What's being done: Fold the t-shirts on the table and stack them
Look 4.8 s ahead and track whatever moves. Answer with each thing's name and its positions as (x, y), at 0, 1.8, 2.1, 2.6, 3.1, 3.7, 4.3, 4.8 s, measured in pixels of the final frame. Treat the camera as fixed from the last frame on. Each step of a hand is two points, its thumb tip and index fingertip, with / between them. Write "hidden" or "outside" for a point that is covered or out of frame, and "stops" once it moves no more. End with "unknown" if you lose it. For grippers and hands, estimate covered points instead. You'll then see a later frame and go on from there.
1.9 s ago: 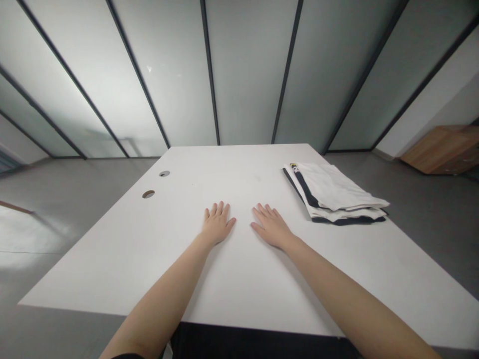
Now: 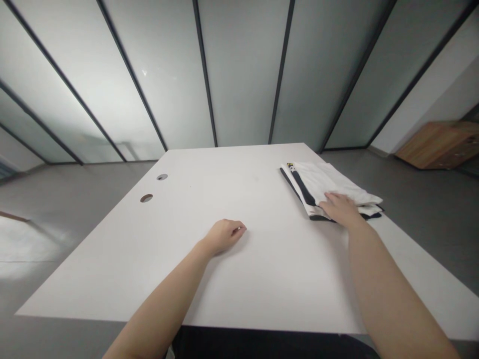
white t-shirt: hidden (141, 194) (99, 201) (161, 206) (156, 206) stops
black t-shirt with yellow and white print: (303, 187) (303, 187) (303, 187) (303, 187) (303, 187) (326, 183) (281, 198) (253, 214)
left hand: (243, 230)/(246, 234) (96, 203)/(123, 177) (125, 192)/(118, 176) (192, 204)/(191, 203) (187, 210)/(176, 209) (221, 220)/(223, 212) (245, 234)/(249, 228) (232, 213)/(227, 225)

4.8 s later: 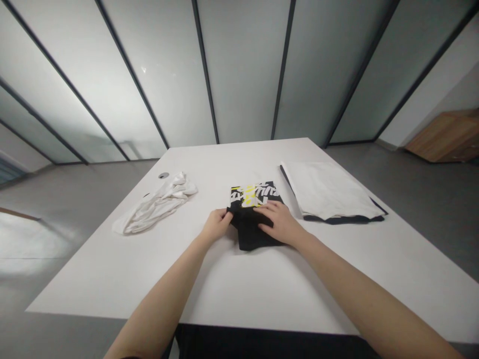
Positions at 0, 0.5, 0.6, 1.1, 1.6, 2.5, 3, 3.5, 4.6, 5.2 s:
black t-shirt with yellow and white print: (254, 212) (254, 215) (254, 217) (252, 216) (254, 228) (196, 203) hidden hidden (137, 235) (137, 235)
left hand: (234, 212)/(229, 224) (194, 189)/(205, 189) (188, 188)/(202, 185) (203, 190)/(204, 184) (243, 219)/(237, 242) (155, 189)/(170, 187) unknown
right hand: (261, 223)/(253, 212) (276, 209)/(273, 206) (272, 208)/(269, 205) (282, 193)/(278, 198) (256, 247)/(261, 256) (269, 204)/(267, 209) (263, 208)/(260, 213) (262, 209)/(260, 214) (263, 209)/(261, 214) (275, 207)/(272, 201)

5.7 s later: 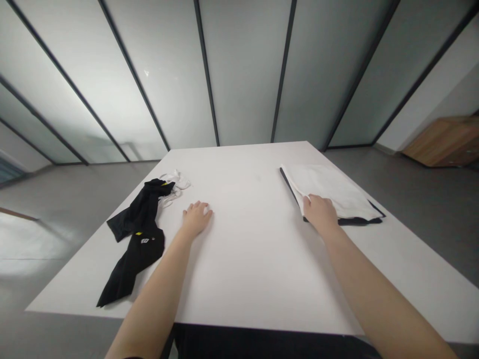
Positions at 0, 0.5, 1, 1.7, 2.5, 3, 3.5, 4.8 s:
white t-shirt: (329, 191) (300, 206) (292, 208) (244, 199) (255, 211) (237, 206) (235, 208) (248, 271)
left hand: (210, 212)/(209, 207) (256, 238)/(254, 235) (229, 199)/(233, 203) (187, 189)/(200, 188) (231, 220)/(236, 215) (180, 189)/(179, 188) (205, 195)/(194, 189) (233, 226)/(225, 219)
right hand: (307, 198)/(306, 204) (255, 221)/(248, 216) (252, 236)/(243, 224) (262, 218)/(268, 193) (260, 220)/(254, 208) (279, 201)/(279, 192) (278, 203)/(280, 207) (276, 204)/(273, 195)

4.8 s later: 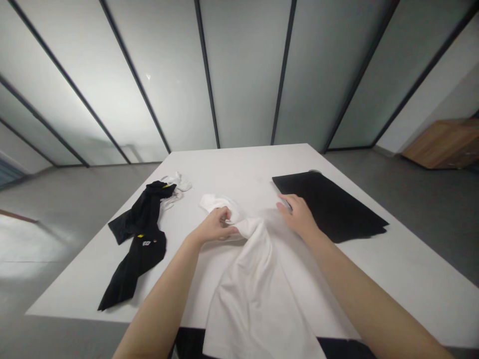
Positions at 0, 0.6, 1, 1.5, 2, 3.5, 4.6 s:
white t-shirt: (252, 274) (257, 274) (259, 265) (247, 263) (120, 132) (174, 196) (174, 196)
left hand: (236, 229)/(228, 221) (246, 220)/(242, 202) (252, 226)/(246, 216) (225, 197)/(216, 187) (139, 154)/(110, 135) (179, 197)/(173, 189) (217, 210)/(215, 207)
right hand: (279, 207)/(275, 198) (256, 226)/(251, 224) (274, 201)/(259, 202) (278, 203)/(267, 205) (272, 206)/(269, 209) (263, 215)/(260, 217) (307, 202)/(308, 200)

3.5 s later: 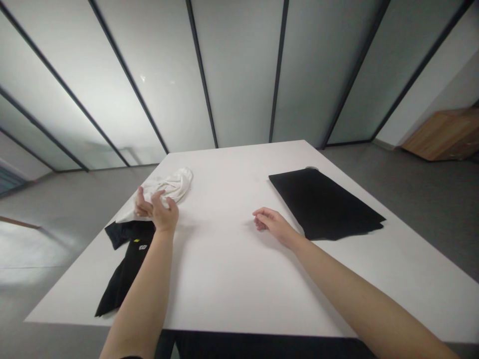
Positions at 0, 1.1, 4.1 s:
plain black t-shirt: (324, 203) (324, 196) (252, 227)
left hand: (171, 200)/(165, 192) (211, 212)/(210, 208) (250, 245)/(243, 226)
right hand: (255, 215)/(254, 218) (301, 200)/(303, 197) (293, 191)/(277, 193)

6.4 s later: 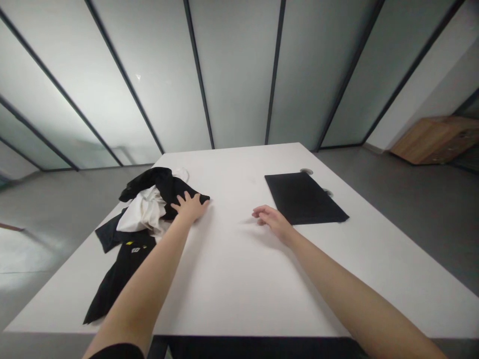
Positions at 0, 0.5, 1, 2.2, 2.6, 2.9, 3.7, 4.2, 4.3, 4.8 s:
plain charcoal-black t-shirt: (305, 198) (305, 198) (305, 198) (319, 195) (273, 221) (264, 233) (246, 232) (185, 215) (175, 212) (169, 203)
left hand: (205, 200)/(197, 195) (181, 215)/(180, 215) (222, 210)/(220, 206) (225, 217)/(227, 209) (239, 221)/(242, 214) (258, 237)/(253, 206) (217, 194)/(226, 195) unknown
right hand: (257, 215)/(254, 213) (254, 224)/(251, 223) (256, 222)/(252, 222) (311, 201)/(311, 201) (277, 208)/(272, 208) (275, 207)/(268, 208) (274, 207)/(262, 201) (268, 210)/(258, 209) stops

